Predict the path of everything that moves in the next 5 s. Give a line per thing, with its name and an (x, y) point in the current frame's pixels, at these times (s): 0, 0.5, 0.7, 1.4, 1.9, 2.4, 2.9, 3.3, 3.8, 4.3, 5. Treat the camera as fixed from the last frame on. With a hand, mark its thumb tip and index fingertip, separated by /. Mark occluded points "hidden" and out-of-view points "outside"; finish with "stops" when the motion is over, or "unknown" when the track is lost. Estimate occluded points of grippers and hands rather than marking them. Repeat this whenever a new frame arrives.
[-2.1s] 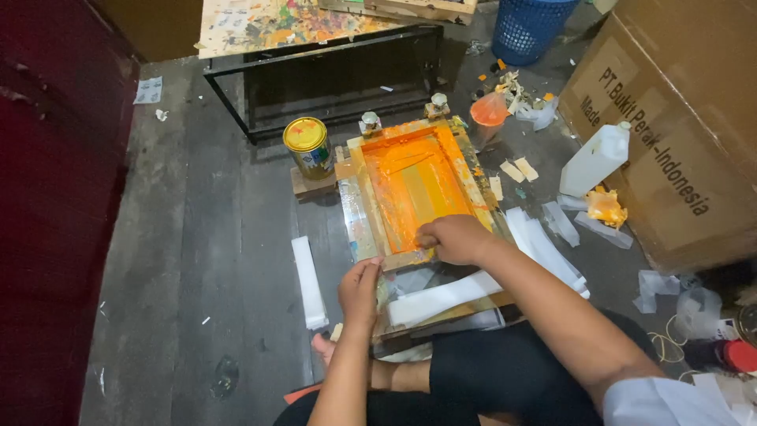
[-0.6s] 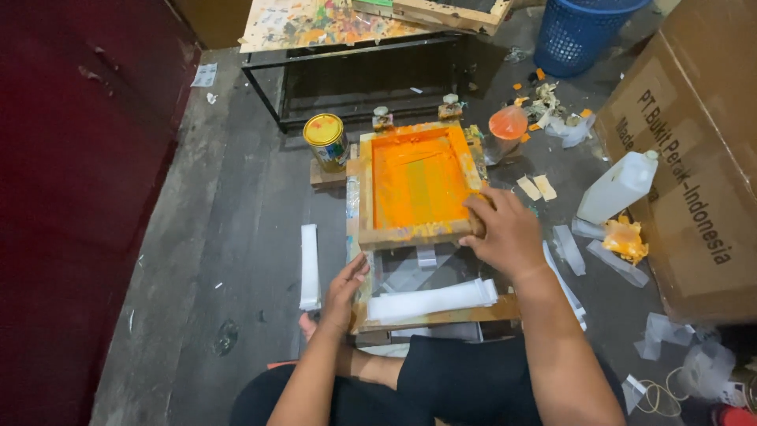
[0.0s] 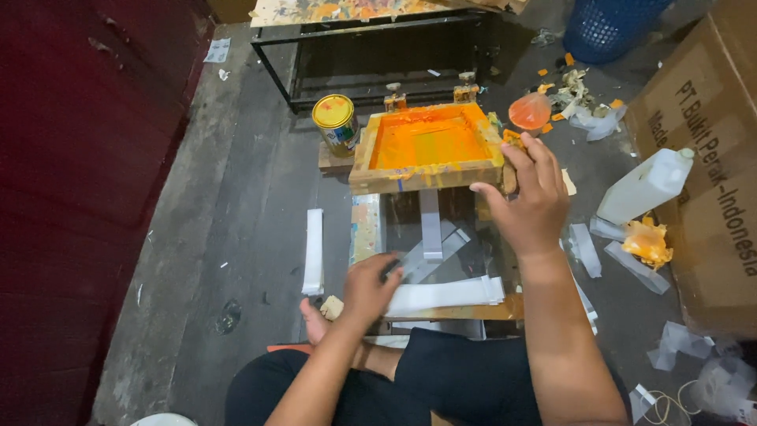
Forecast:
wooden printing screen with orange ink: (426, 144) (423, 143) (424, 144) (429, 155) (428, 179) stops
wooden squeegee: (513, 160) (511, 157) (510, 160) (506, 174) (486, 217) (484, 222) (496, 226) stops
translucent plastic strip: (431, 220) (429, 213) (433, 214) (445, 244) (458, 326) (412, 264) (412, 240) (420, 240) (435, 258) (468, 275) (502, 283)
left hand: (401, 271)/(398, 258) (426, 262)/(433, 245) (421, 273)/(430, 251) (407, 277)/(410, 269) (366, 300)/(373, 289) (361, 272)/(358, 261) (385, 266)/(380, 259) (396, 278)/(389, 273) (399, 294)/(392, 290) (414, 306)/(411, 304) (436, 314)/(433, 297)
right hand: (475, 183)/(503, 146) (472, 181)/(502, 143) (471, 182)/(501, 146) (474, 200)/(494, 158) (469, 249)/(466, 206) (459, 262)/(454, 223) (378, 257)/(382, 271) (405, 236)/(395, 246) (438, 212)/(418, 216) (463, 196)/(453, 211) (491, 189)/(447, 190)

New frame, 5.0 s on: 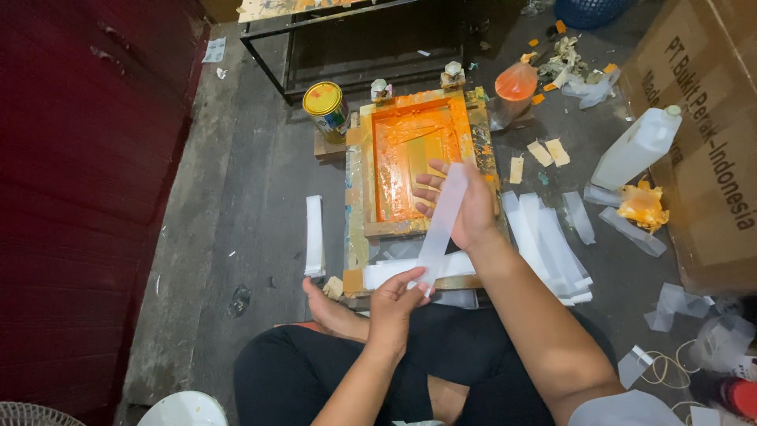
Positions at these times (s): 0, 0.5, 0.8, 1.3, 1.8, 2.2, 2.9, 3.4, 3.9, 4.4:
translucent plastic strip: (441, 227) (435, 225) (428, 220) (404, 194) (402, 209) (415, 231) (433, 221) (430, 235) (394, 262) (308, 233)
left hand: (425, 283)/(423, 268) (408, 279)/(406, 259) (407, 279)/(401, 254) (395, 262)/(382, 240) (395, 273)/(382, 248) (400, 292)/(391, 267) (412, 283)/(407, 287) (408, 285)/(412, 280) (369, 302)/(369, 285) (294, 270)/(296, 259)
right hand: (469, 158)/(430, 164) (468, 159)/(436, 159) (450, 172)/(435, 167) (388, 238)/(387, 217) (403, 225)/(399, 208) (441, 181)/(442, 185) (450, 171)/(438, 165) (450, 177)/(437, 188) (412, 217)/(398, 199) (342, 202)/(323, 175)

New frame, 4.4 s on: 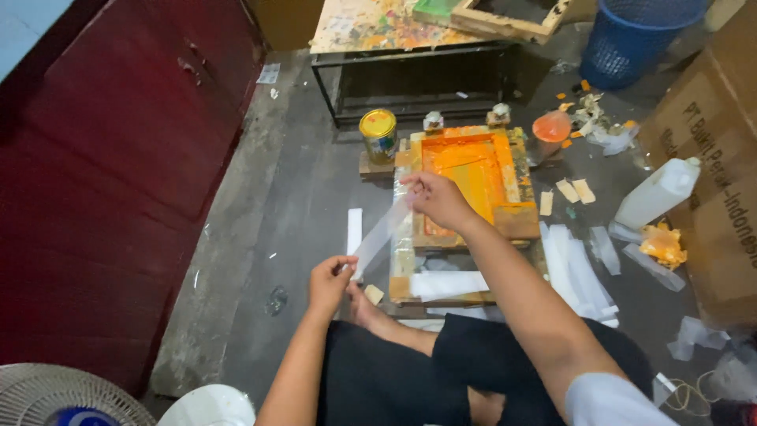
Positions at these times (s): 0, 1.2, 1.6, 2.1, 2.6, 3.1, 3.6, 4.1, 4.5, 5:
translucent plastic strip: (381, 233) (355, 238) (355, 240) (358, 238) (359, 245) (351, 232) (353, 244) stops
left hand: (351, 270)/(353, 260) (346, 266)/(349, 265) (357, 263)/(339, 257) (365, 272)/(346, 261) (361, 268)/(350, 258) (368, 257)/(344, 247) (403, 255)/(401, 253) (428, 307)/(425, 266) (422, 293)/(422, 273) (420, 291)/(422, 270)
right hand: (415, 208)/(401, 183) (354, 203)/(347, 204) (354, 205)/(348, 206) (343, 210)/(347, 203) (344, 219)/(353, 207) (342, 223)/(338, 198) (480, 246)/(477, 241) (493, 280)/(488, 261) (495, 287)/(485, 268) (494, 289)/(491, 269)

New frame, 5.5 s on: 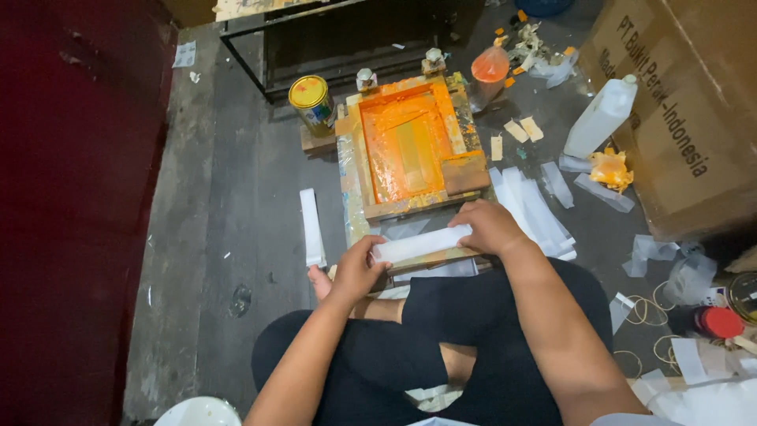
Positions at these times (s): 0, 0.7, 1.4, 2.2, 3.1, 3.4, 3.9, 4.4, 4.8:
translucent plastic strip: hidden (424, 241) (390, 193) (403, 210) (410, 218) (415, 228) (419, 218) (411, 209) (397, 204)
left hand: (387, 266)/(383, 243) (385, 254)/(383, 246) (400, 258)/(396, 233) (398, 258)/(400, 256) (405, 257)/(395, 262) (402, 270)/(402, 266) (394, 265)/(394, 249) (391, 259)/(387, 240) (385, 253)/(378, 233)
right hand: (459, 244)/(453, 227) (454, 240)/(454, 229) (404, 224)/(407, 218) (408, 222)/(406, 211) (427, 188)/(431, 182) (429, 185)/(429, 176) (441, 177)/(436, 184) (420, 197)/(417, 190) (393, 238)/(389, 216)

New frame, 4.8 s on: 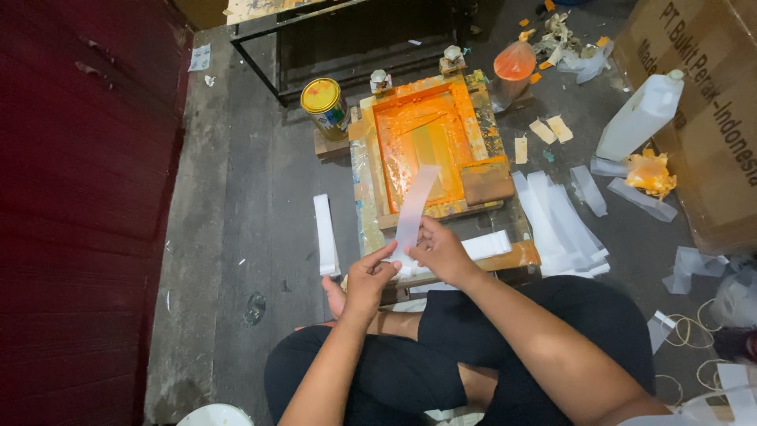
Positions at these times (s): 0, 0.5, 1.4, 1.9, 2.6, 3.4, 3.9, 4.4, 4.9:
translucent plastic strip: (412, 215) (414, 213) (429, 235) (430, 234) (430, 234) (428, 225) (426, 228) (430, 237) (423, 249)
left hand: (399, 266)/(392, 245) (401, 267)/(395, 246) (409, 281)/(404, 250) (404, 269)/(420, 269) (400, 269)/(399, 259) (401, 268)/(401, 259) (400, 269)/(400, 260) (402, 274)/(404, 264) (388, 273)/(390, 264)
right hand: (407, 253)/(403, 229) (414, 246)/(411, 223) (453, 197)/(454, 188) (450, 195)/(448, 185) (455, 196)/(453, 183) (420, 234)/(421, 219) (418, 238)/(416, 227) (460, 191)/(457, 189) (470, 217)/(455, 176)

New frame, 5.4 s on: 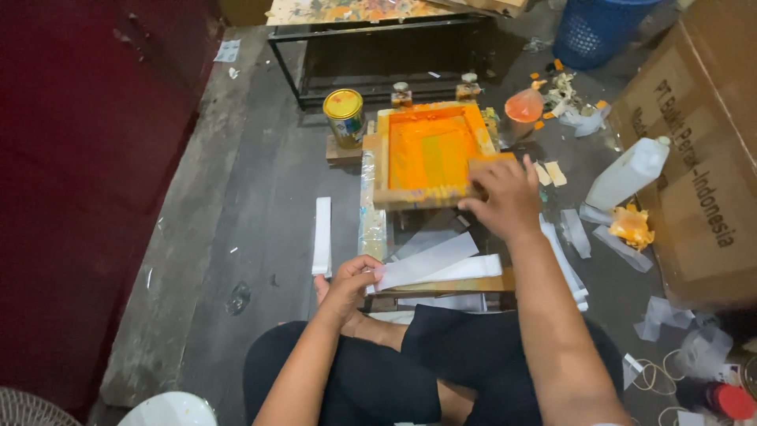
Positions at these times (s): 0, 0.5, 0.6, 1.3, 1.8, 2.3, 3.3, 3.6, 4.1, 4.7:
wooden printing screen with orange ink: (434, 154) (434, 119) (434, 118) (440, 118) (440, 118) (439, 121) (436, 173) stops
wooden squeegee: (492, 169) (501, 112) (501, 110) (501, 111) (502, 111) (499, 116) (485, 206) (480, 212) (440, 141) (426, 186)
translucent plastic strip: (426, 260) (417, 226) (429, 214) (438, 190) (437, 191) (437, 195) hidden hidden hidden hidden
left hand: (382, 274)/(384, 268) (402, 256)/(401, 246) (417, 252)/(411, 234) (446, 228)/(428, 213) (446, 228)/(428, 214) (436, 247)/(425, 224) (388, 256)/(372, 230) (403, 257)/(376, 222) (401, 239)/(376, 215) (396, 233)/(374, 211)
right hand: (461, 204)/(468, 178) (467, 137)/(473, 122) (467, 138)/(473, 121) (466, 139)/(472, 124) (468, 140)/(474, 124) (468, 146)/(474, 126) (460, 242)/(462, 202) (470, 236)/(465, 209) (440, 150)/(432, 149) (428, 193)/(424, 190)

